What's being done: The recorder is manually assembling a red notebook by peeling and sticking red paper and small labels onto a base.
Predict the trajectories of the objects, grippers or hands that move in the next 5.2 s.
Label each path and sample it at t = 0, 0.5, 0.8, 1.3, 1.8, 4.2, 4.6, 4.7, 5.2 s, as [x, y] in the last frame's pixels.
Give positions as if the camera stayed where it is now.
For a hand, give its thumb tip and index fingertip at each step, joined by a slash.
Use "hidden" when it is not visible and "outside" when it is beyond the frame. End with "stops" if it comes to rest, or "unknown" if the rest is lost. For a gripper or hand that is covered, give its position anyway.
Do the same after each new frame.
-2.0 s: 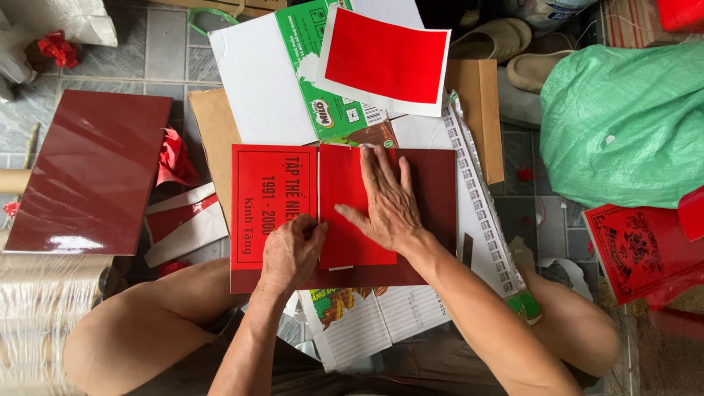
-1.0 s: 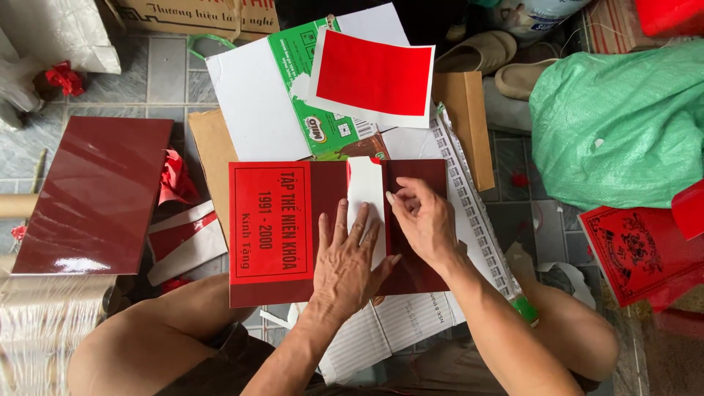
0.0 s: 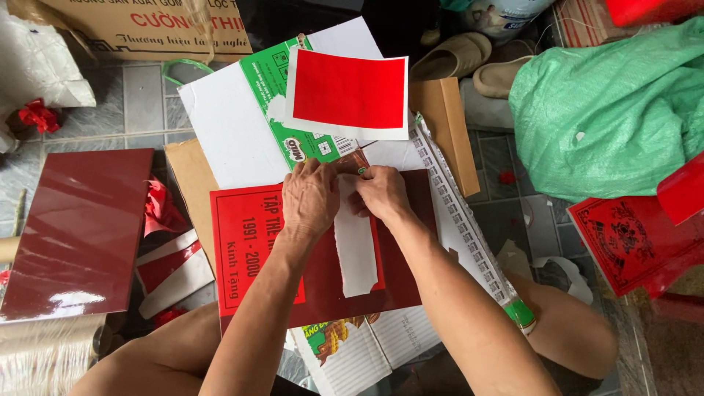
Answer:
red adhesive sheet: [363, 235] [365, 235] [364, 235] [366, 233] [362, 232] [356, 233] [355, 231] [355, 234] [348, 234]
left hand: [333, 178]/[331, 175] [336, 180]/[333, 177] [334, 177]/[334, 178] [339, 193]/[343, 184] [338, 226]/[343, 216] unknown
right hand: [344, 174]/[354, 186] [344, 173]/[353, 185] [344, 173]/[354, 183] [346, 171]/[354, 182] [345, 172]/[355, 181] [345, 173]/[351, 182] [353, 169]/[355, 182] [356, 171]/[357, 183] [372, 193]/[370, 184]

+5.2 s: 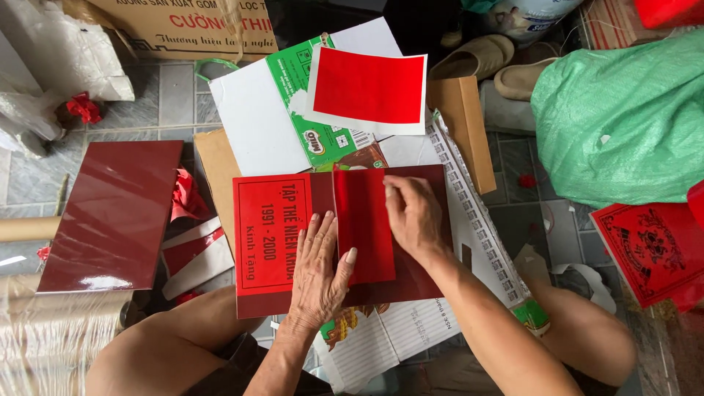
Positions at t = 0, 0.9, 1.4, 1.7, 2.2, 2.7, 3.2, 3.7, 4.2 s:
left hand: [353, 251]/[334, 217] [318, 253]/[313, 219] [320, 254]/[311, 221] [317, 252]/[313, 219] [321, 242]/[318, 217] [352, 201]/[336, 182] [326, 187]/[328, 176] [324, 184]/[332, 167] [326, 191]/[324, 189]
right hand: [389, 187]/[387, 179] [370, 346]/[350, 284] [336, 230]/[339, 172] [352, 311]/[343, 245] [354, 294]/[355, 237] [353, 225]/[358, 206] [349, 226]/[355, 207] stops

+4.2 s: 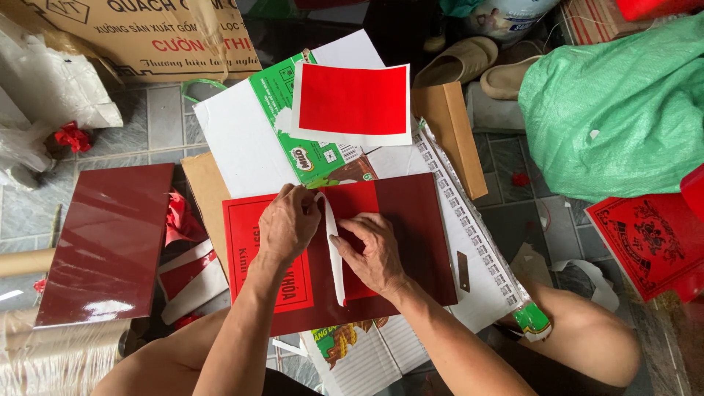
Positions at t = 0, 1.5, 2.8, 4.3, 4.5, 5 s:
red adhesive sheet: [356, 240] [357, 239] [347, 238] [343, 237] [342, 233] [340, 239]
white backing paper strip: [333, 247] [337, 291] outside outside stops
left hand: [312, 205]/[310, 203] [306, 278]/[306, 254] [315, 275]/[310, 253] [308, 275]/[302, 262] [303, 286]/[298, 268] [220, 322]/[201, 306]
right hand: [333, 239]/[340, 223] [352, 324]/[346, 318] outside [327, 288]/[314, 223] [338, 332]/[321, 269] [307, 247]/[299, 188]

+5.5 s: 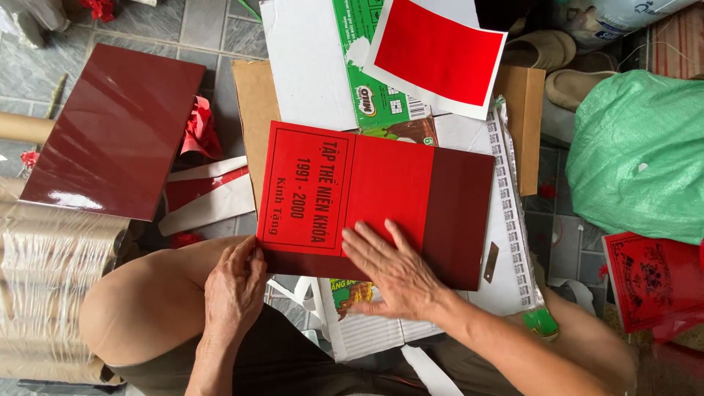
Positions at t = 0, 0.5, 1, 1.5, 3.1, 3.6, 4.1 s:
maroon plaque with red lettered label: [376, 206] [374, 212] [373, 213] [396, 215] stops
left hand: [257, 251]/[255, 236] [259, 259]/[255, 245] [259, 255]/[254, 241] [333, 259]/[324, 218] [396, 338]/[397, 299] unknown
right hand: [350, 311]/[345, 239] [332, 202]/[353, 146] [329, 307]/[349, 241] [358, 310]/[382, 251] [483, 266]/[518, 249] [492, 264]/[504, 258] [491, 262]/[502, 258]

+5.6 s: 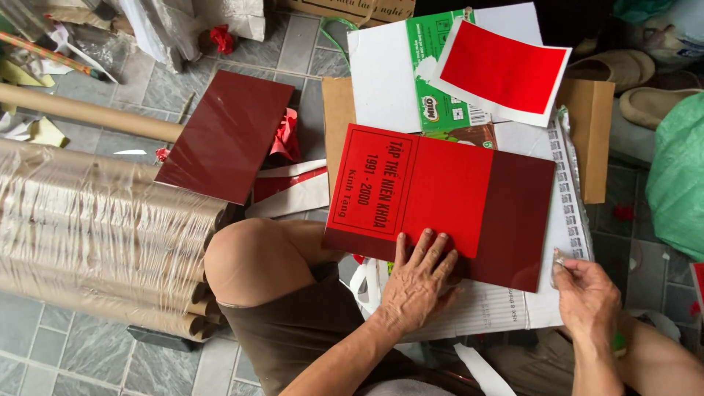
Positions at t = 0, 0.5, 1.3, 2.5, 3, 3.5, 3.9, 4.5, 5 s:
small metal blade: [558, 266] [507, 269] [489, 272] [465, 267] [458, 265] [455, 265] [455, 264] [459, 268] [465, 264]
left hand: [459, 291]/[453, 250] [446, 285]/[443, 242] [453, 310]/[465, 281] [433, 309]/[433, 275] [440, 300]/[441, 266] [444, 291]/[444, 257] [443, 289]/[447, 255] [444, 281]/[453, 253] [445, 250]/[443, 244]
right hand: [551, 267]/[557, 262] [508, 273]/[510, 272] [492, 276]/[489, 271] [464, 265]/[463, 268] [460, 263]/[458, 266] [459, 265]/[458, 269] [458, 265]/[457, 268] [460, 262]/[452, 266] [465, 250]/[457, 257]

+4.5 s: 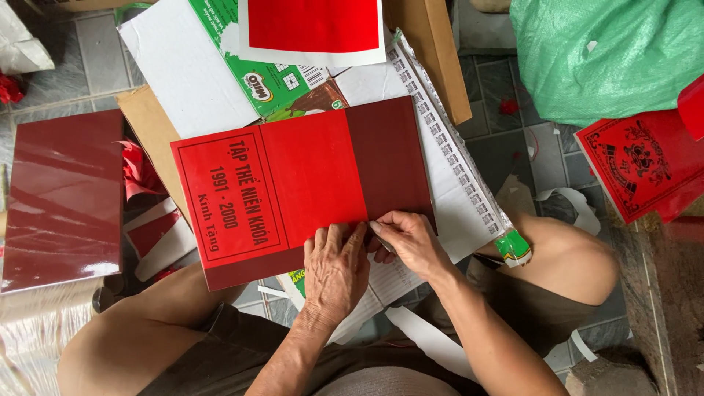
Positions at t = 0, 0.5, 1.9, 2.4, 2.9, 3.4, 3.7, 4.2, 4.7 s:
small metal blade: [377, 231] [379, 227] [363, 220] [347, 209] [348, 207] [340, 234] [342, 268] [339, 234] [330, 224]
thin red vinyl border strip: [361, 225] [353, 218] outside [223, 319] [223, 319] hidden hidden hidden hidden
left hand: [361, 254]/[360, 222] [352, 221]/[350, 214] [251, 340]/[252, 331] [329, 253]/[321, 229] [340, 239]/[330, 207] [326, 257]/[321, 228] [317, 278]/[318, 278] [310, 291]/[319, 273] [319, 258]/[312, 225]
right hand: [375, 226]/[370, 231] [373, 213]/[368, 223] [362, 218]/[363, 224] [346, 206]/[351, 214] [347, 207]/[352, 212] [342, 232]/[339, 240] [344, 272]/[343, 277] [340, 237]/[340, 238] [332, 224]/[335, 226]

